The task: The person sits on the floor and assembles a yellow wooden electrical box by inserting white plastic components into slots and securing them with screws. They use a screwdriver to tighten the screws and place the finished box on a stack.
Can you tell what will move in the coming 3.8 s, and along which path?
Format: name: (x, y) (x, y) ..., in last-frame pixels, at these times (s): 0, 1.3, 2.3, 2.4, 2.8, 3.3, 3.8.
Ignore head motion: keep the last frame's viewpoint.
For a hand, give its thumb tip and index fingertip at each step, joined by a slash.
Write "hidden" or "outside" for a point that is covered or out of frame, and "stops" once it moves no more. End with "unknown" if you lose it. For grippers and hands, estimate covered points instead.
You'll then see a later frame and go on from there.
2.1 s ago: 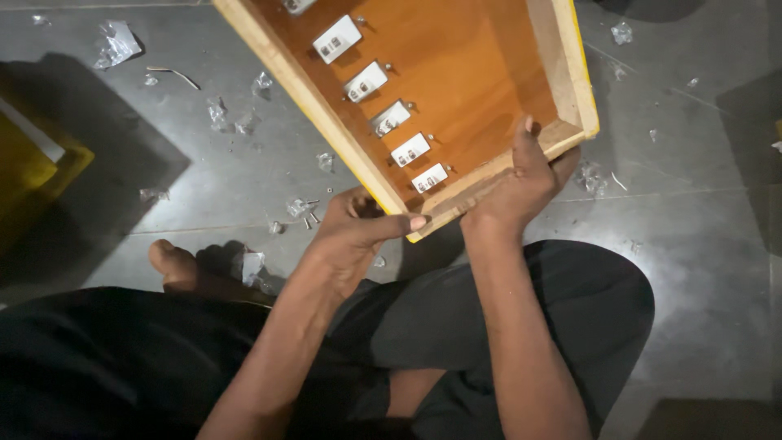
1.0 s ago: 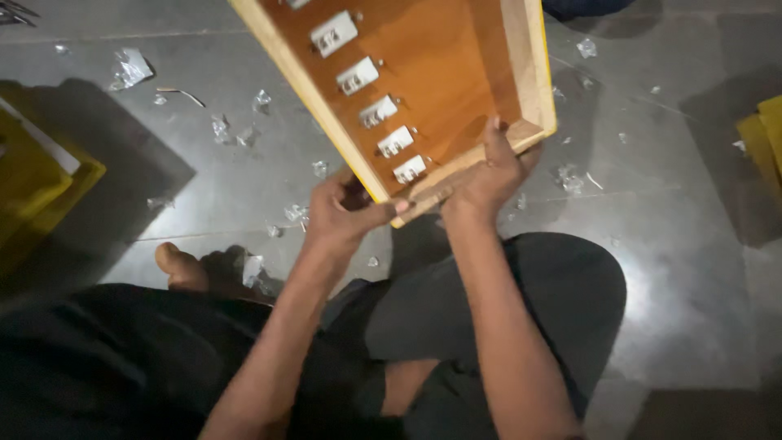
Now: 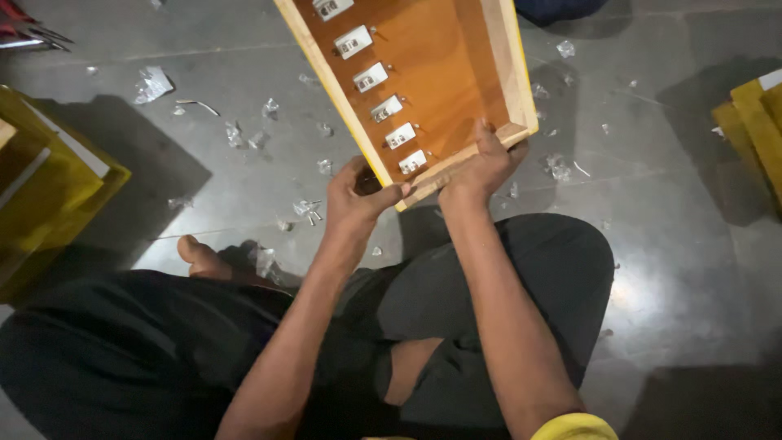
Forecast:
yellow wooden switch box with white front: (413, 79) (408, 93) (374, 158) (382, 153) (371, 159) (364, 160) (363, 163)
left hand: (407, 187)/(389, 158) (407, 197)/(386, 162) (287, 203)/(264, 163) (286, 196)/(288, 173) (317, 180)/(331, 192) (329, 177)/(322, 193) (320, 172)/(314, 192)
right hand: (481, 125)/(511, 116) (478, 129)/(510, 110) (463, 144)/(454, 142) (474, 141)/(469, 146) (347, 215)/(344, 205) (334, 224)/(319, 206) (325, 241)/(308, 208)

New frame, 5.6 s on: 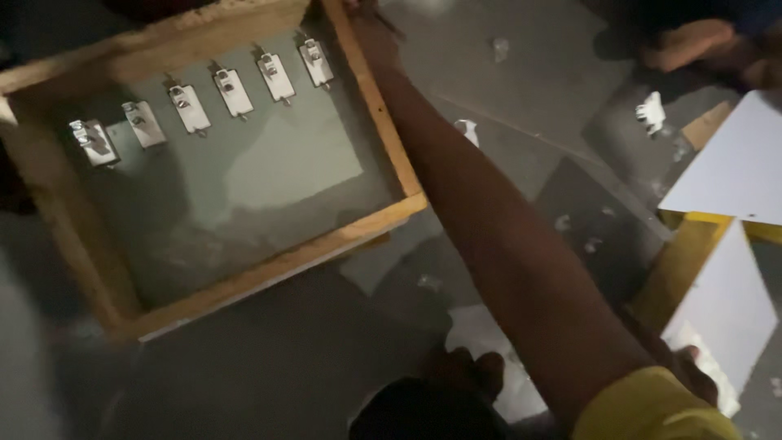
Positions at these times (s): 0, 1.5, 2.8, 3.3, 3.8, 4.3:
yellow wooden switch box with white front: (715, 312) (690, 305) (675, 285) (654, 281) (696, 288) (627, 291)
red-handled screwdriver: hidden outside outside outside (767, 354) (659, 315)
left hand: (588, 239)/(562, 228) (644, 332)/(615, 285) (614, 313)/(596, 257) (601, 288)/(577, 251) (685, 284)/(666, 210) (679, 252)/(655, 198)
right hand: (336, 33)/(338, 18) (731, 369)/(708, 353) (705, 353)/(698, 347) (770, 364)/(753, 357) (724, 362)/(727, 360) (645, 329)/(654, 319)

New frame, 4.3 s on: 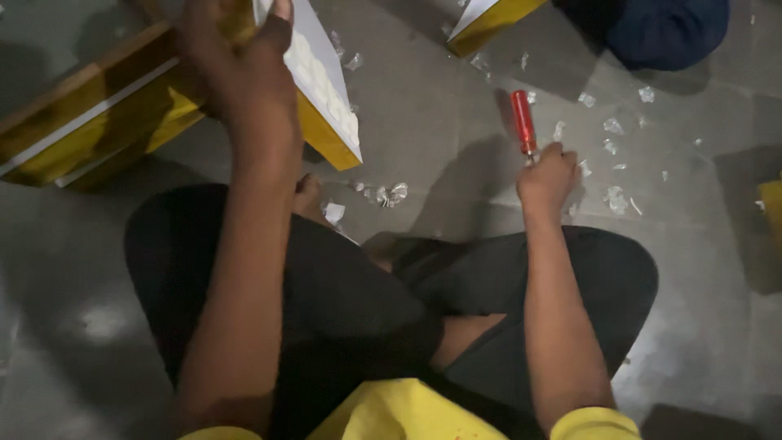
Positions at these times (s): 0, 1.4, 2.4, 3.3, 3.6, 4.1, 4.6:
yellow wooden switch box with white front: (305, 73) (370, 64) (394, 107) (386, 103) (390, 116) (394, 120) (397, 119)
red-handled screwdriver: (528, 141) (488, 171) stops
left hand: (290, 12)/outside outside outside/(332, 10) outside/(322, 6) outside/(327, 13) outside/(336, 16) outside/(344, 8)
right hand: (534, 163)/(539, 150) (426, 194)/(415, 183) (346, 33)/(346, 35) (324, 42)/(347, 33) (327, 57)/(354, 38) (334, 71)/(353, 51) (334, 71)/(358, 30)

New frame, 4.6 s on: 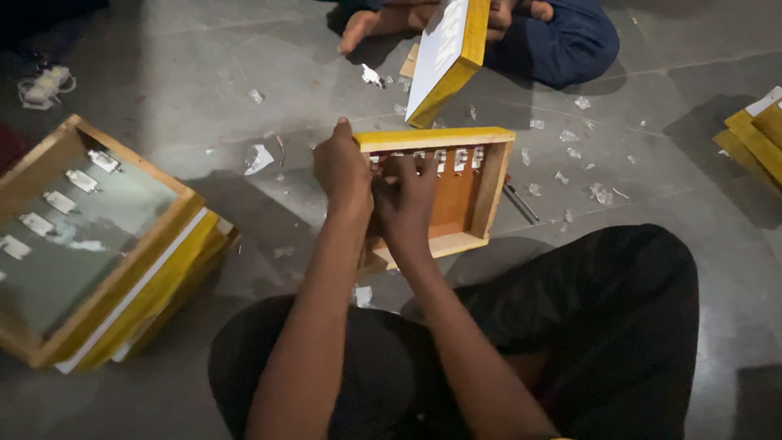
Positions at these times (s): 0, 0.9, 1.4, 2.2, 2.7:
left hand: (340, 121)/(360, 143) (339, 120)/(361, 143) (340, 121)/(357, 142) (338, 126)/(360, 148) (402, 136)/(369, 151)
right hand: (377, 185)/(385, 153) (368, 181)/(371, 151) (373, 183)/(382, 157) (380, 190)/(394, 155) (423, 294)/(414, 274)

